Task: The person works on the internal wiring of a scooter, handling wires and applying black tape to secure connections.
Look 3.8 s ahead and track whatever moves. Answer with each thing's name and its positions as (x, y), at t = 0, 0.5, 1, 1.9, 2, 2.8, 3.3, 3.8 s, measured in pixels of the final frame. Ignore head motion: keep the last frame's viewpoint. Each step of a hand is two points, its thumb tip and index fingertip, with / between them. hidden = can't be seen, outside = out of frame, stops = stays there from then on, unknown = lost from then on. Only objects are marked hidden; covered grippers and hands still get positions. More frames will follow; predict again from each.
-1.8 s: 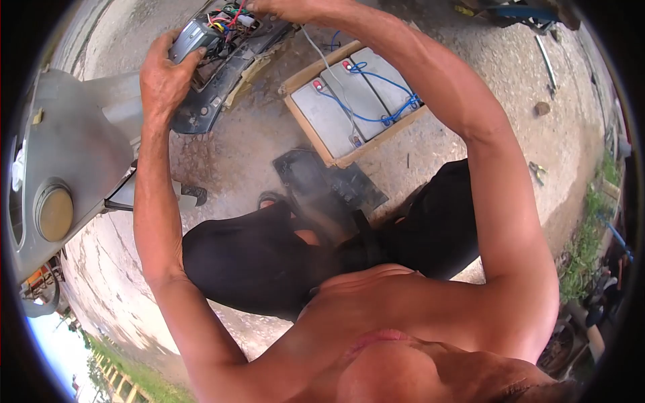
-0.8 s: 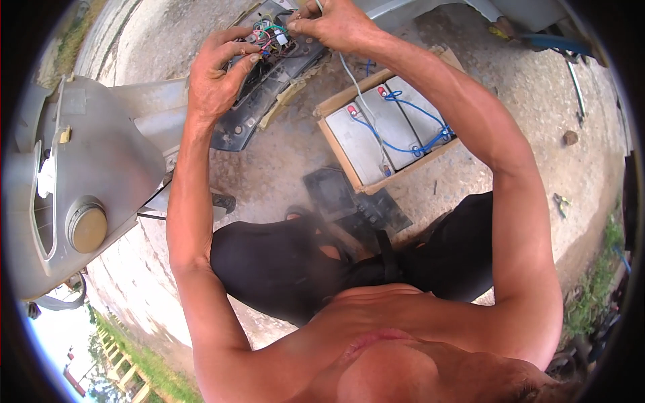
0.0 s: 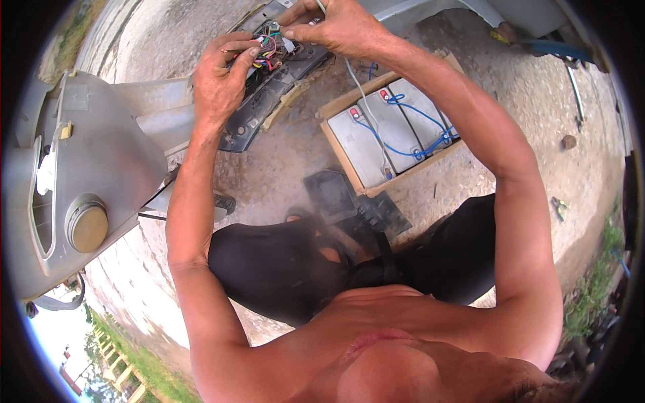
grey wire: (353, 75) (305, 35) (295, 34) (345, 87) (345, 86) (299, 23) (355, 73) (369, 79)
bundle of multicoloured wires: (269, 48) (262, 43) (273, 40) (276, 55) (276, 55) (280, 55) (285, 38) (289, 45)
left hand: (255, 52)/(255, 44) (231, 46)/(233, 41) (271, 45)/(274, 37) (283, 51)/(280, 45) (283, 50)/(281, 45) (289, 49)/(281, 48) (297, 54)/(289, 48) (293, 60)/(288, 53)
right hand: (287, 32)/(284, 30) (308, 61)/(309, 51) (287, 52)/(293, 42) (282, 45)/(295, 46) (280, 44)/(293, 45) (287, 45)/(294, 36) (294, 36)/(299, 45) (312, 58)/(310, 50)

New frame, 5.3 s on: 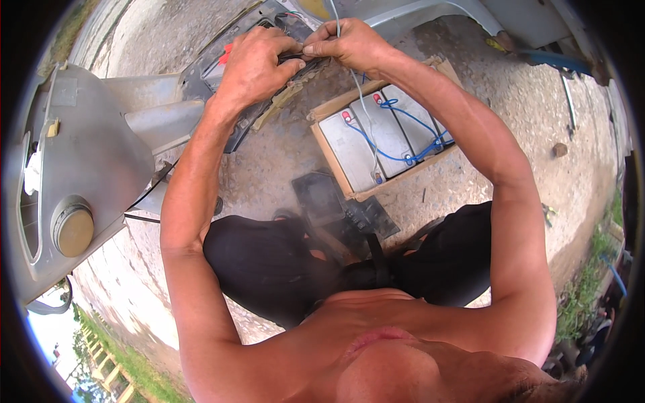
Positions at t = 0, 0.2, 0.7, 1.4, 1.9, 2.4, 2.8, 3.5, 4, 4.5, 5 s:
grey wire: (357, 82) (352, 82) (359, 81) (351, 84) (352, 84) (347, 84) (349, 84) (349, 87) (351, 86) (362, 96) (364, 96)
bundle of multicoloured wires: (292, 53) (291, 53) (294, 50) (285, 43) stops
right hand: (303, 54)/(306, 51) (301, 54)/(300, 51) (305, 56)/(302, 50) (302, 56)/(296, 52) (303, 55)/(301, 51) (299, 54)/(302, 53) (304, 47)/(297, 45) (298, 53)/(294, 44) (302, 53)/(300, 47) (300, 51)/(308, 44) (305, 54)/(301, 43)

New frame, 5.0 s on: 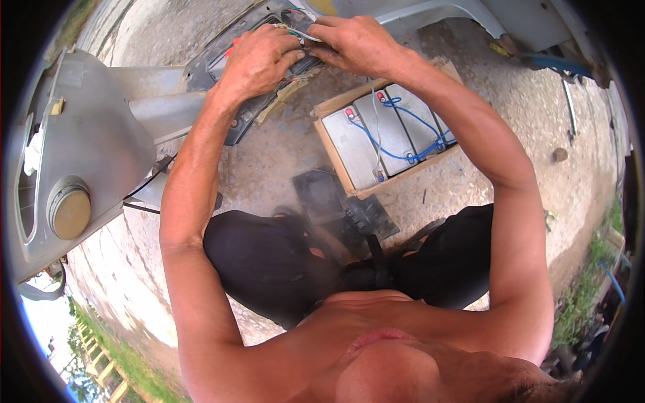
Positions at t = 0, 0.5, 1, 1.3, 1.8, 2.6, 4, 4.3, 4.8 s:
grey wire: (373, 93) (360, 82) (329, 47) (324, 57) (313, 67) (340, 96) stops
right hand: (317, 48)/(314, 37) (303, 46)/(316, 54) (326, 53)/(338, 64) (316, 65)/(329, 84) (308, 79)/(321, 84) (311, 46)/(313, 33) (305, 53)/(315, 60) (305, 47)/(312, 61) (306, 59)/(314, 51)

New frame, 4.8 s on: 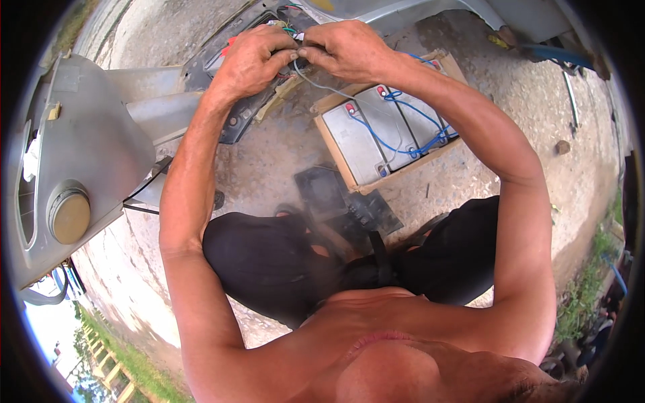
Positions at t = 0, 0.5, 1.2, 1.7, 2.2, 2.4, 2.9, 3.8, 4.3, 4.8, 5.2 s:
grey wire: (336, 92) (336, 89) (341, 87) (344, 93) (343, 84) (345, 82) (342, 86) (360, 98) (348, 102) (309, 86) (311, 84)
bundle of multicoloured wires: (288, 31) (289, 31) (292, 29) (290, 30) (285, 31) (286, 29) (285, 29) (266, 63) (264, 32) (254, 29) (253, 29)
left hand: (290, 55)/(292, 47) (290, 53)/(289, 46) (293, 51)/(291, 45) (293, 52)/(292, 46) (289, 54)/(290, 46) (283, 55)/(289, 43) (277, 50)/(284, 40) (274, 44)/(274, 34) (265, 49)/(266, 38) (252, 47)/(250, 44) (252, 45)/(248, 40)
right hand: (302, 55)/(310, 47) (313, 54)/(315, 44) (300, 42)/(304, 57) (306, 52)/(309, 42) (302, 43)/(309, 47) (300, 43)/(304, 44) (298, 36)/(299, 48) (299, 40)/(301, 47) (459, 117)/(452, 115) (401, 297)/(397, 302) (405, 271)/(398, 278)

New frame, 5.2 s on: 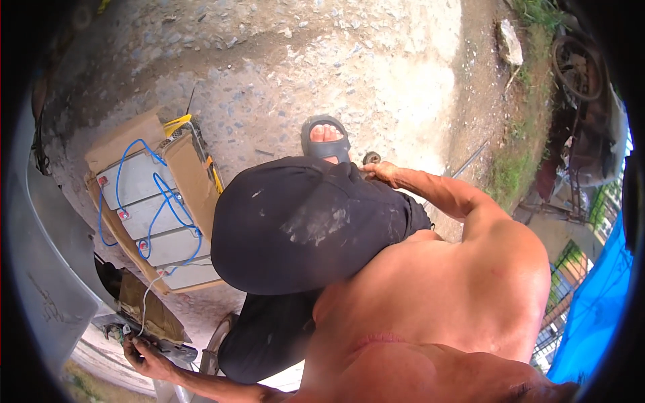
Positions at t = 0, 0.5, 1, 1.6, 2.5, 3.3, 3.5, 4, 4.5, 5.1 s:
roll of black tape: (372, 160) (326, 131) (205, 72) (134, 376) (126, 391) (125, 382) (125, 383) (128, 395) (123, 391) (133, 394)
left hand: (131, 339)/(127, 334) (138, 334)/(133, 331) (133, 331)/(113, 329) (141, 368)/(120, 361) (129, 372)/(122, 376) (124, 378)/(114, 377) (128, 374)/(113, 376) (127, 384)/(118, 391) (126, 380)/(126, 385) (128, 380)/(130, 388)
right hand: (359, 169)/(364, 178) (366, 111)/(375, 122) (212, 68)/(230, 56) (125, 357)/(107, 347) (113, 368)/(110, 380) (119, 360)/(108, 368) (115, 360)/(102, 355) (124, 378)/(110, 366) (125, 377)/(112, 362) (127, 376)/(118, 357)

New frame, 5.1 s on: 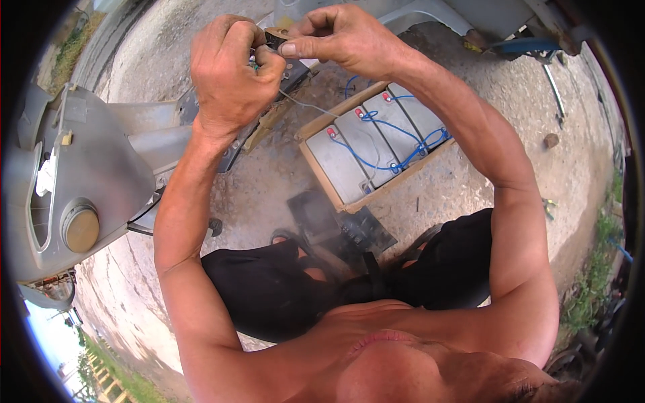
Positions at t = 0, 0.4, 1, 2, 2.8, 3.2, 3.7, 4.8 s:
roll of black tape: (278, 39) (282, 38) (285, 42) (305, 74) hidden hidden hidden hidden
bundle of multicoloured wires: hidden hidden hidden (259, 86) (269, 64) (270, 70) (261, 86) (256, 90)
left hand: (262, 46)/(259, 41) (253, 39)/(248, 34) (265, 40)/(260, 32) (267, 59)/(263, 60) (268, 73)/(263, 66) (269, 77)/(264, 70) (268, 69)/(262, 68) (266, 71)/(268, 63)
right hand: (284, 48)/(295, 49) (291, 45)/(306, 51) (291, 48)/(308, 53) (296, 67)/(300, 79) (292, 69)/(298, 69) (291, 62)/(296, 61) (279, 66)/(284, 64) (278, 68)/(280, 66)

